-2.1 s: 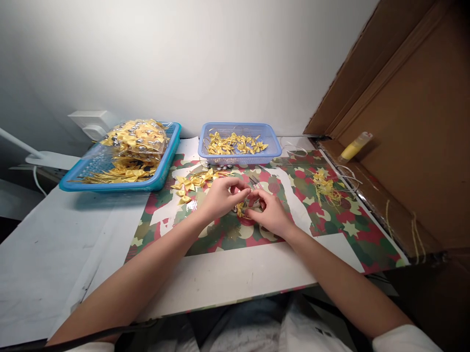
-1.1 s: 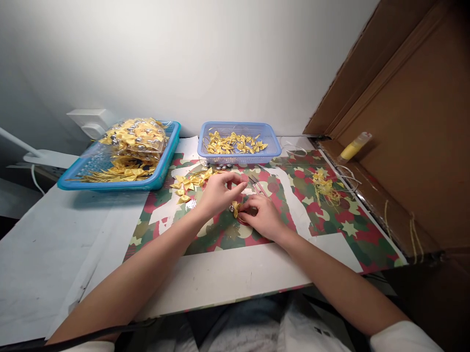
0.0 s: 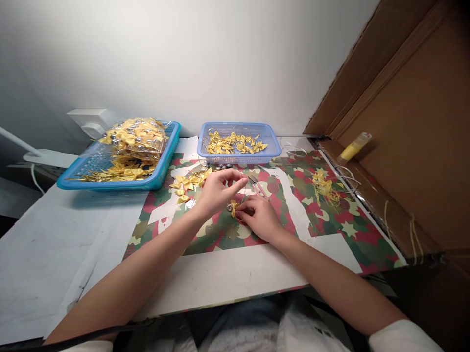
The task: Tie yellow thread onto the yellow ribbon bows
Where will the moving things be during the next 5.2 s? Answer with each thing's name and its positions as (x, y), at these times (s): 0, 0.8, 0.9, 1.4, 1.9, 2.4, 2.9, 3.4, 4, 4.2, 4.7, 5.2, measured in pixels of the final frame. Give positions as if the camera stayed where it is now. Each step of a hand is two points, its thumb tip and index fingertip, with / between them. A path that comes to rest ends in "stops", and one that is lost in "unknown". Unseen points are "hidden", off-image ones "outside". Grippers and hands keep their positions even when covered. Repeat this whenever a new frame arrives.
yellow ribbon bow with thread loop: (233, 207) (233, 206) (233, 206) (232, 207) (232, 208) (237, 206) (241, 202) (239, 203) (233, 201) stops
left hand: (248, 179)/(244, 185) (244, 177)/(240, 182) (246, 178)/(242, 182) (248, 179)/(246, 184) (236, 193)/(235, 197) (233, 239)/(229, 235) (239, 209)/(235, 216) (237, 208)/(234, 217) (237, 211)/(233, 221) (235, 209)/(232, 219) (233, 208)/(230, 217) (232, 211)/(229, 221)
right hand: (238, 211)/(235, 216) (238, 206)/(238, 212) (238, 206)/(237, 212) (236, 210)/(237, 213) (247, 209)/(241, 207) (246, 201)/(243, 206) (248, 199)/(246, 205) (247, 204)/(243, 206) (240, 207)/(232, 207) (238, 207)/(233, 207) (236, 204)/(233, 206) (239, 203)/(236, 205)

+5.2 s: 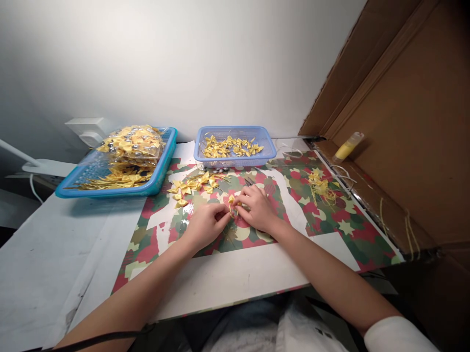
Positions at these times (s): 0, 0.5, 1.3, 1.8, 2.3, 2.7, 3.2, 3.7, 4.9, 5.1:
red thread snips: (251, 183) (251, 183) (251, 183) (251, 183) (251, 183) (251, 183) (251, 183) (251, 183) (255, 191) (247, 206)
left hand: (230, 213)/(227, 224) (229, 210)/(226, 220) (235, 214)/(230, 225) (237, 219)/(229, 229) (237, 220)/(232, 229) (229, 213)/(234, 216) (234, 209)/(229, 224) (227, 209)/(221, 220) (238, 217)/(218, 217) (239, 216)/(218, 216)
right hand: (237, 205)/(233, 208) (239, 207)/(235, 206) (236, 206)/(234, 207) (239, 205)/(238, 207) (241, 204)/(240, 208) (239, 205)/(239, 208) (238, 207)/(239, 211) (242, 207)/(240, 210) (255, 194)/(263, 199) (246, 210)/(261, 210)

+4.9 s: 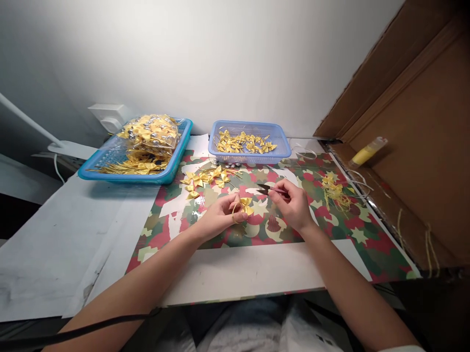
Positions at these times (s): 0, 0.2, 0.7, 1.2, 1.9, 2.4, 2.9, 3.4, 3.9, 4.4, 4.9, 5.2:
yellow ribbon bow with thread loop: (246, 205) (245, 205) (245, 204) (245, 204) (244, 204) (243, 205) (248, 212) (249, 221) (249, 218) (255, 206) stops
red thread snips: (272, 189) (263, 203) (269, 190) (268, 192) (271, 192) (270, 193) (274, 198) stops
left hand: (251, 213)/(230, 211) (252, 212)/(230, 210) (249, 211)/(230, 211) (250, 211)/(229, 210) (247, 211)/(228, 207) (245, 213)/(227, 208) (243, 223)/(237, 221) (241, 224)/(238, 222) (246, 214)/(240, 216) (254, 215)/(246, 221) (250, 209)/(244, 221) (248, 209)/(242, 221)
right hand: (269, 191)/(276, 197) (259, 207)/(273, 208) (272, 193)/(273, 194) (270, 196)/(275, 196) (267, 196)/(274, 199) (267, 197)/(275, 202) (254, 215)/(255, 216) (251, 218)/(255, 222) (250, 216)/(261, 223) (256, 205)/(265, 217) (256, 208)/(267, 221) (256, 215)/(265, 222)

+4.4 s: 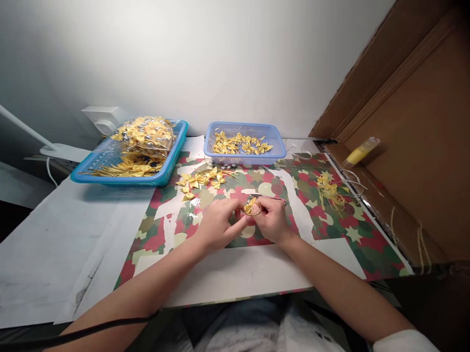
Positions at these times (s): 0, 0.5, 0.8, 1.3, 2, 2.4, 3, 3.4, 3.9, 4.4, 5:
left hand: (249, 217)/(241, 222) (245, 210)/(239, 222) (243, 210)/(237, 222) (242, 209)/(237, 219) (243, 211)/(241, 213) (243, 212)/(239, 216) (239, 210)/(236, 220) (247, 213)/(239, 218) (244, 208)/(241, 217) (246, 207)/(240, 214) (243, 212)/(231, 209)
right hand: (251, 206)/(260, 218) (251, 209)/(262, 222) (251, 216)/(260, 223) (250, 212)/(256, 226) (252, 211)/(254, 225) (250, 212)/(253, 225) (250, 211)/(260, 227) (252, 207)/(255, 221) (249, 209)/(254, 224) (252, 206)/(252, 221) (251, 208)/(243, 207)

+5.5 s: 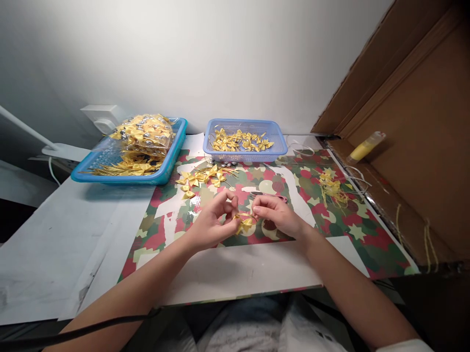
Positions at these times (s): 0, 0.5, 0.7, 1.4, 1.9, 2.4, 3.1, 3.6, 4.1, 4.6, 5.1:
yellow ribbon bow with thread loop: (245, 222) (241, 221) (241, 213) (243, 220) (244, 222) (242, 207) (243, 219) (241, 213) (240, 220) (250, 213) (245, 208)
left hand: (242, 221)/(233, 211) (238, 218)/(239, 217) (238, 213)/(236, 217) (238, 215)/(240, 211) (238, 216)/(241, 210) (228, 204)/(237, 207) (249, 209)/(248, 220) (245, 201)/(247, 196) (249, 210)/(250, 199) (256, 216)/(257, 214) (246, 203)/(249, 196)
right hand: (251, 208)/(257, 216) (269, 197)/(268, 197) (269, 191)/(267, 190) (270, 190)/(269, 188) (271, 189)/(271, 188) (266, 194)/(265, 193) (255, 201)/(251, 202) (249, 209)/(248, 216) (251, 208)/(250, 215) (256, 202)/(250, 207) (254, 202)/(250, 207)

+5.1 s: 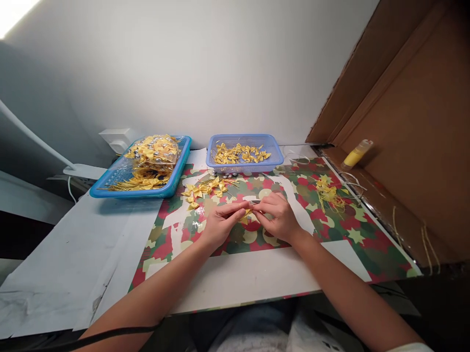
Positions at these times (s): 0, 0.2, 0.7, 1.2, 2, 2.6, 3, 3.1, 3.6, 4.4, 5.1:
yellow ribbon bow with thread loop: (247, 216) (248, 220) (247, 226) (247, 227) (240, 216) (244, 223) (241, 227) stops
left hand: (247, 210)/(250, 204) (249, 213)/(254, 207) (248, 217)/(252, 215) (245, 214)/(248, 216) (243, 206)/(243, 214) (247, 212)/(247, 222) (243, 210)/(239, 223) (243, 211)/(238, 223) (243, 212)/(239, 223) (242, 212)/(242, 218) (244, 213)/(242, 220)

